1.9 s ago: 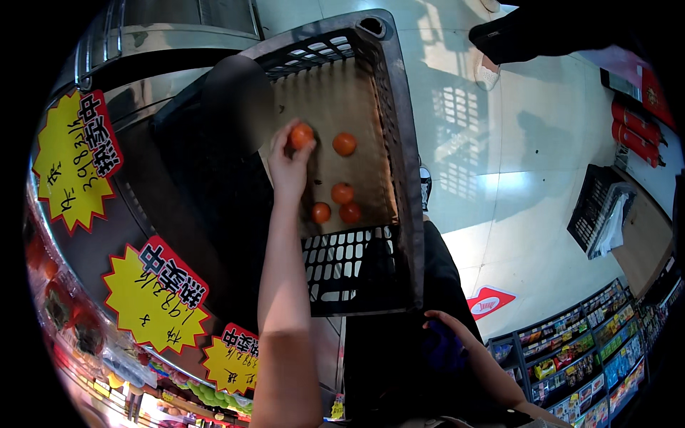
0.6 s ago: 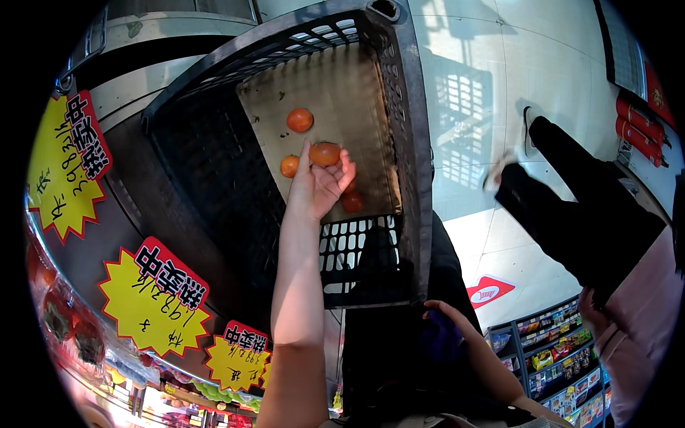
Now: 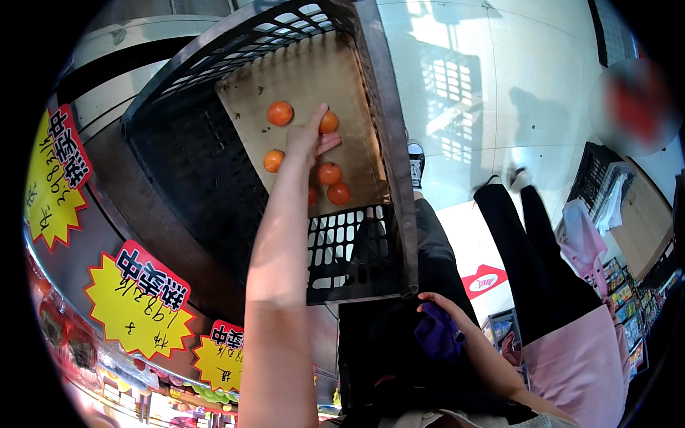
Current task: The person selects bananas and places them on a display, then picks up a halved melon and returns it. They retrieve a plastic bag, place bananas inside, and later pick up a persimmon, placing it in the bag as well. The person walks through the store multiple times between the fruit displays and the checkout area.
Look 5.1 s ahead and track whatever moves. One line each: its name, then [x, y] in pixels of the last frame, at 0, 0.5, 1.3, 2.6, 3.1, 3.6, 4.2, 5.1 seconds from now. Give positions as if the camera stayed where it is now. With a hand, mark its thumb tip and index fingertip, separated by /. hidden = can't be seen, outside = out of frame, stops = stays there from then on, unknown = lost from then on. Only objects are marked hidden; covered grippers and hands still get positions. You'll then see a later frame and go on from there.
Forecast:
orange persimmon: [330, 173] [333, 172] [344, 157] [349, 152] stops
orange persimmon: [311, 196] [311, 196] [311, 196] [305, 200] [294, 199] stops
orange persimmon: [338, 194] [338, 194] [338, 194] [338, 194] [338, 194] [342, 191] [319, 161] [298, 139]
left hand: [323, 103]/[325, 122] [345, 176]/[319, 166] [356, 165]/[338, 143] [312, 214]/[305, 186] [304, 202]/[293, 187] [347, 204]/[337, 178] [332, 169]/[319, 153] [326, 153]/[298, 135]

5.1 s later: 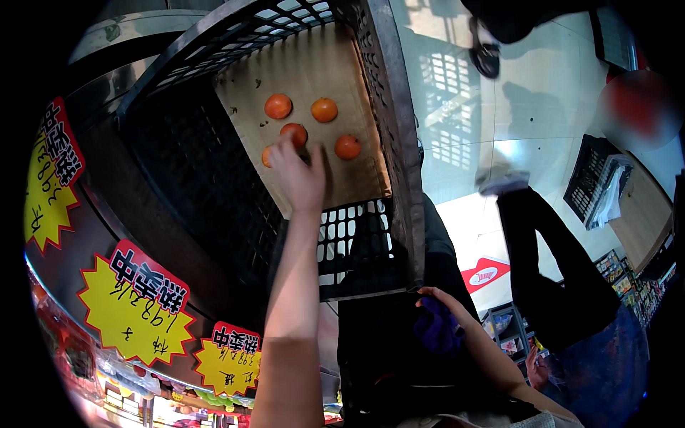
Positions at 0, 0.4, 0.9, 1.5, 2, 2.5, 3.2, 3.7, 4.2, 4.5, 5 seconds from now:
orange persimmon: [347, 147] [347, 149] [329, 163] [333, 138] [333, 143] [333, 143] [333, 143] [333, 143] hidden hidden hidden
purple cloth: [439, 326] [437, 325] [436, 325] [439, 325] [455, 317] outside outside outside [571, 393] [584, 373] [580, 369]
left hand: [323, 148]/[294, 130] [361, 157]/[343, 133] [344, 173]/[320, 146] [347, 146]/[320, 139] [358, 264]/[353, 252] outside unknown
right hand: [437, 289]/[421, 292] [434, 290]/[420, 293] [434, 289]/[419, 291] [438, 287]/[423, 291] [466, 273]/[442, 293] unknown

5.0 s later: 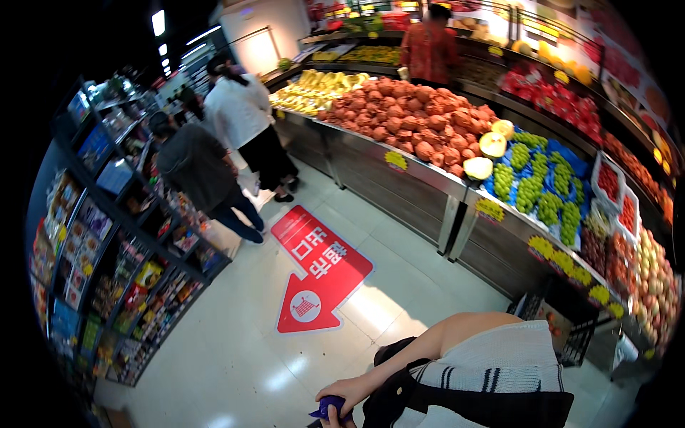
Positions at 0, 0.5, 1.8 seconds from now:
purple cloth: [331, 408] [239, 397] outside
left hand: [323, 386]/[311, 383] [235, 392]/[232, 389] outside
right hand: [343, 414]/[318, 401] [247, 403]/[232, 395] outside

